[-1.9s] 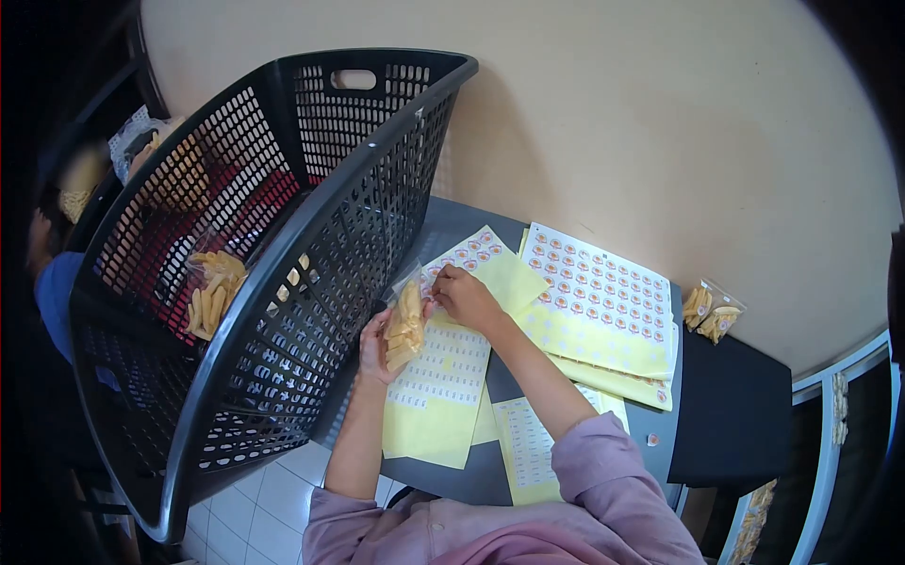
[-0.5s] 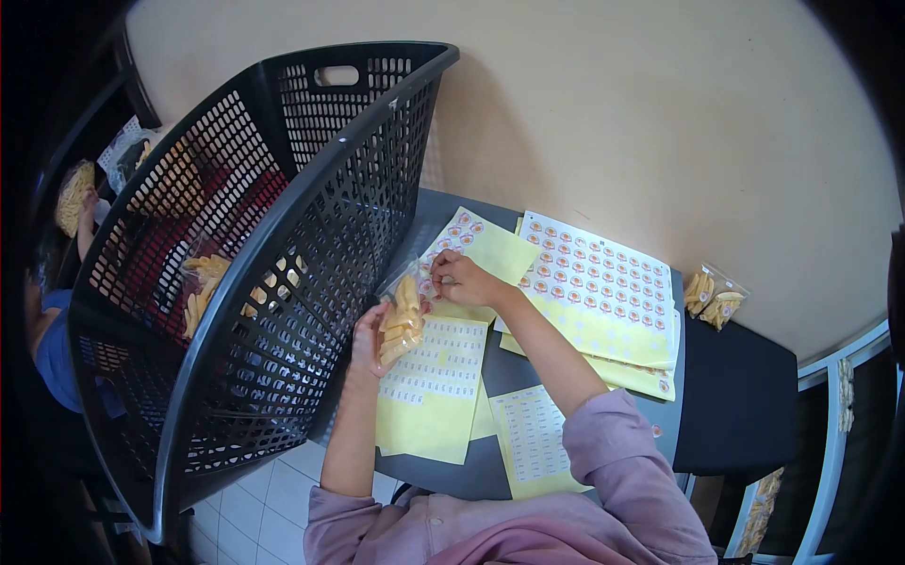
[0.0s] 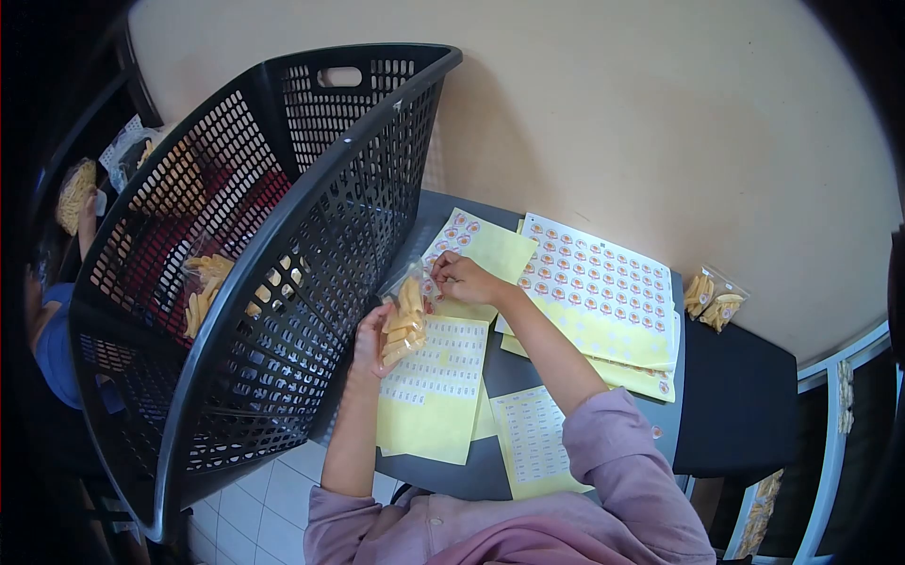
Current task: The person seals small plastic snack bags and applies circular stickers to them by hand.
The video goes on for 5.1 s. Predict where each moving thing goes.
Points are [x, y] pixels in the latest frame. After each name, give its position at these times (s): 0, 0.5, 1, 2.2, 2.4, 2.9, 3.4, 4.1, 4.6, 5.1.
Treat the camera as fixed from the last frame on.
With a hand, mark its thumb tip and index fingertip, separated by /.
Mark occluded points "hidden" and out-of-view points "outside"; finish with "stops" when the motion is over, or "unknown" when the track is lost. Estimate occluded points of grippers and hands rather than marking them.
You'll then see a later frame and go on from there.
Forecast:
clear zip bag of yellow snack sticks: [404, 315] [406, 316] [407, 316] [407, 318] [412, 319] [431, 325] [468, 377] [526, 409] [535, 417] [540, 425]
round logo sticker: hidden hidden hidden hidden hidden [466, 253] [497, 389] [556, 427] [553, 432] [558, 439]
right hand: [442, 286]/[441, 290] [440, 283]/[439, 286] [438, 280]/[441, 286] [439, 264]/[435, 272] [442, 265]/[441, 268] [451, 272]/[462, 250] [512, 380]/[518, 373] [564, 418]/[564, 410] [565, 422]/[564, 414] [558, 432]/[573, 418]

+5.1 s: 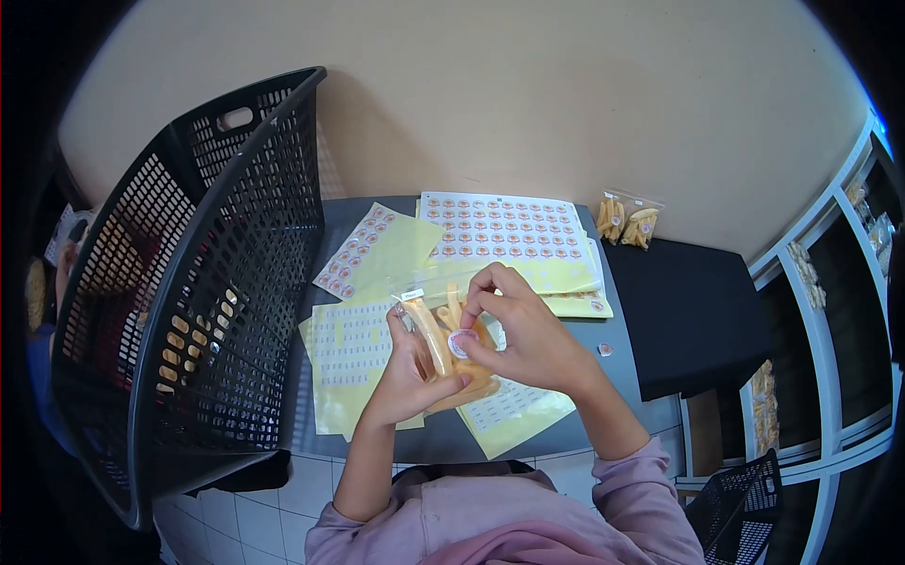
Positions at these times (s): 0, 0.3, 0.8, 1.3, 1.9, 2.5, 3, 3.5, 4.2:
clear zip bag of yellow snack sticks: [445, 339] [454, 335] [481, 329] [577, 309] [612, 224] stops
round logo sticker: [462, 343] [472, 339] [497, 332] [594, 314] [618, 234] stops
left hand: [468, 377]/[416, 294] [472, 371]/[416, 291] [501, 367]/[445, 284] [569, 337]/[525, 276] [429, 359]/[390, 333] [400, 367]/[372, 346] [354, 436]/[331, 431] [239, 538]/[231, 531] [245, 559]/[232, 562]
right hand: [467, 342]/[476, 326] [474, 337]/[488, 311] [512, 322]/[541, 267] [594, 326]/[598, 295] [615, 241]/[622, 233] [629, 245]/[643, 237] [539, 186]/[540, 166] [60, 276]/[50, 268] [168, 348]/[168, 321]

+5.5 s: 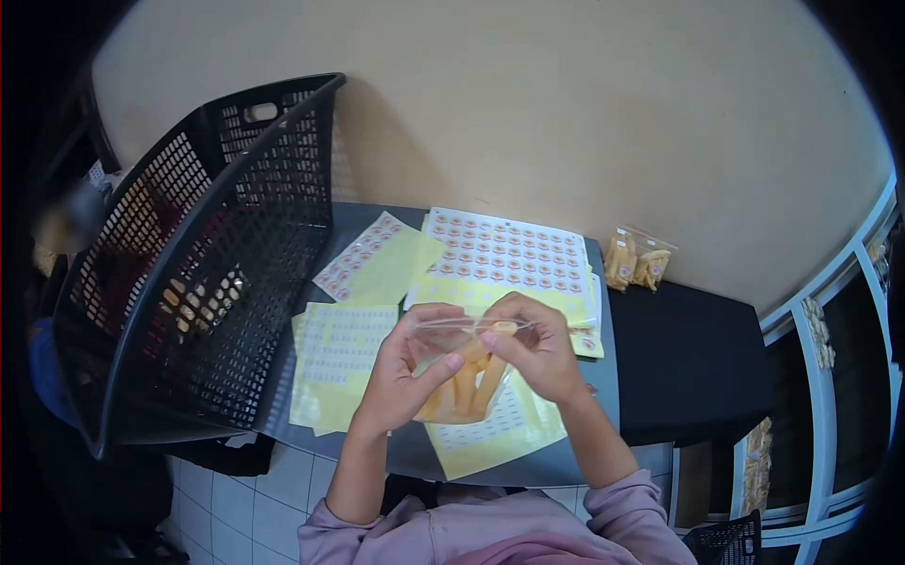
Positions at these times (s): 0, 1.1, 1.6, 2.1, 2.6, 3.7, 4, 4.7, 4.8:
clear zip bag of yellow snack sticks: [461, 373] [464, 350] [448, 373] [452, 375] [450, 383] [450, 366] [452, 356] stops
left hand: [459, 360]/[452, 313] [457, 324]/[447, 303] [451, 357]/[415, 304] [452, 362]/[392, 294] [450, 365]/[396, 302] [450, 353]/[397, 303] [448, 346]/[393, 298] stops
right hand: [485, 335]/[484, 323] [480, 325]/[481, 313] [461, 357]/[463, 344] [463, 355]/[467, 344] [461, 361]/[464, 349] [456, 352]/[462, 343] [469, 340]/[468, 332] [475, 337]/[476, 331] [478, 334]/[476, 329]

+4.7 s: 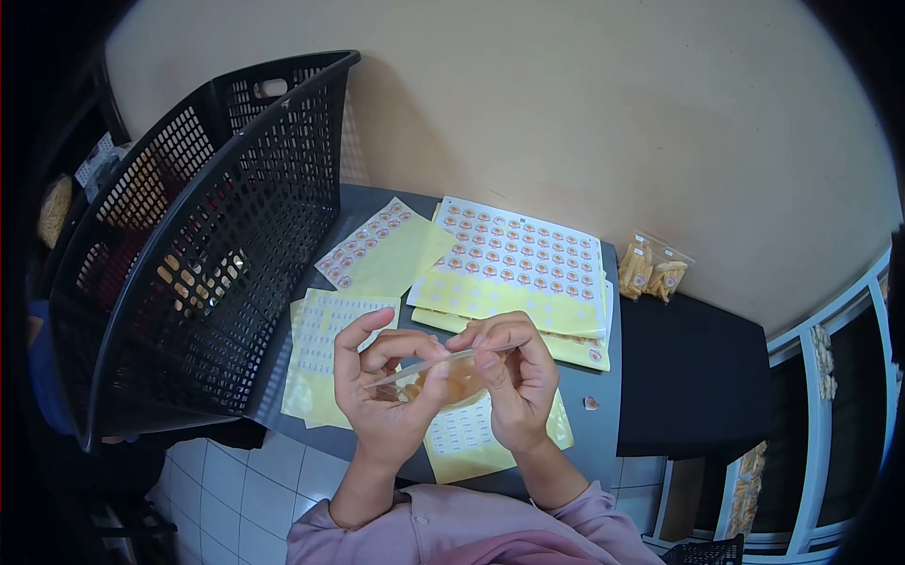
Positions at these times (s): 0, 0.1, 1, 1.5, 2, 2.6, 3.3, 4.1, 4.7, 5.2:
clear zip bag of yellow snack sticks: [448, 379] [448, 379] [447, 377] [454, 363] [450, 367] [450, 365] [447, 365] [450, 364] [452, 367] [452, 325]
left hand: [445, 364]/[383, 310] [444, 363]/[382, 310] [442, 365]/[369, 301] [417, 352]/[351, 302] [433, 356]/[381, 302] [439, 357]/[363, 279] [441, 357]/[389, 291] [446, 355]/[370, 278] [424, 361]/[400, 291] [445, 307]/[480, 310]
right hand: [477, 357]/[479, 349] [480, 354]/[479, 348] [507, 346]/[491, 341] [489, 349]/[507, 311] [470, 348]/[473, 353] [468, 348]/[469, 351] [459, 346]/[463, 351] [470, 342]/[472, 346] [472, 343]/[476, 347] [539, 369]/[561, 351]

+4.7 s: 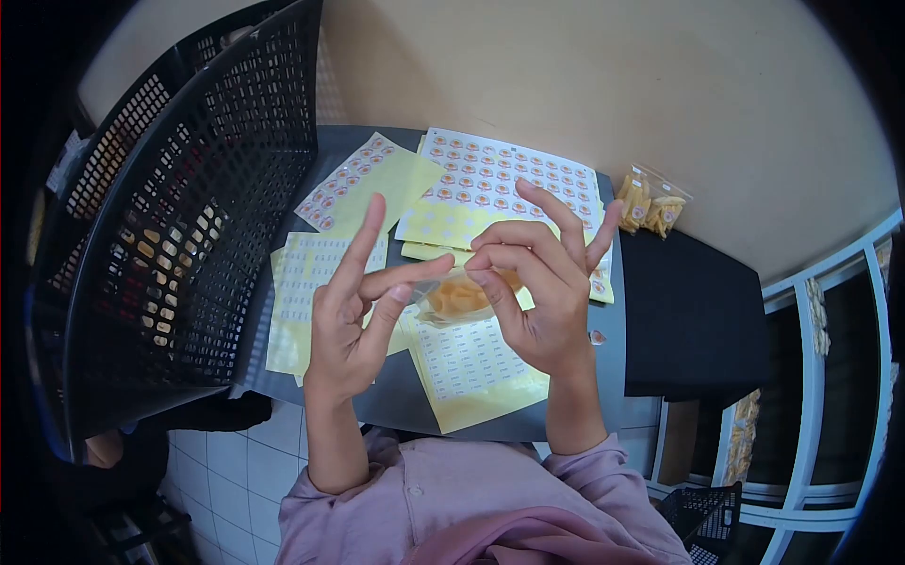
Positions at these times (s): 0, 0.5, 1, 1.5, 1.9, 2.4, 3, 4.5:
clear zip bag of yellow snack sticks: [458, 294] [448, 255] [468, 273] [475, 279] [476, 278] [477, 282] [487, 288] [478, 260]
small white rectangular label: hidden hidden hidden hidden hidden hidden [539, 295] [437, 265]
left hand: [424, 290]/[392, 208] [439, 236]/[478, 237] [466, 254]/[491, 275] [472, 257]/[496, 280] [473, 255]/[496, 280] [472, 256]/[497, 284] [477, 260]/[502, 285] [475, 306]/[451, 241]
right hand: [480, 264]/[486, 268] [547, 299]/[569, 279] [511, 312]/[536, 291] [522, 308]/[533, 296] [521, 306]/[528, 299] [523, 304]/[527, 302] [547, 300]/[544, 296] [445, 267]/[458, 261]

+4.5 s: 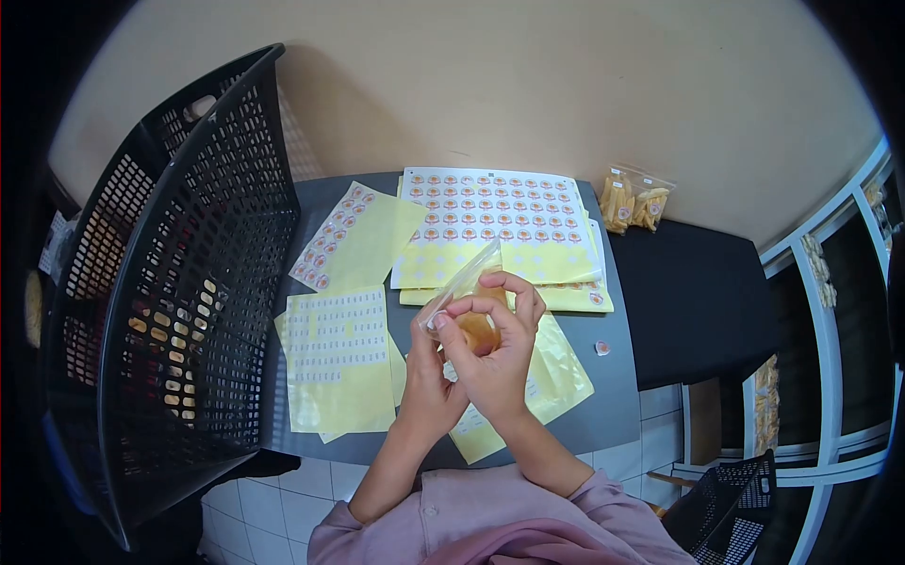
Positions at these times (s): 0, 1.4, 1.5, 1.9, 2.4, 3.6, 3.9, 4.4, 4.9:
clear zip bag of yellow snack sticks: [471, 311] [325, 298] [316, 325] [262, 374] [254, 372] [353, 341] [348, 343] [351, 339] [384, 302]
small yellow sheet of round stickers: [356, 239] [356, 239] [356, 239] [356, 236] [346, 233] [338, 235] [341, 233] stops
small white rectangular label: [433, 323] [290, 274] hidden hidden hidden hidden hidden hidden [352, 260]
round logo sticker: hidden hidden hidden hidden hidden hidden [334, 269] [343, 243] [393, 274]
left hand: [477, 352]/[442, 296] [318, 306]/[304, 277] [288, 307]/[301, 285] [249, 347]/[303, 356] [240, 342]/[294, 341] [350, 295]/[322, 287] [353, 300]/[323, 288] [355, 299]/[324, 285] [367, 298]/[346, 263]
right hand: [441, 324]/[452, 317] [352, 291]/[366, 268] [351, 275]/[355, 257] [323, 279]/[311, 273] [320, 280]/[315, 276] [335, 276]/[331, 274] [344, 270]/[338, 271] [346, 243]/[345, 245] [399, 261]/[405, 259]

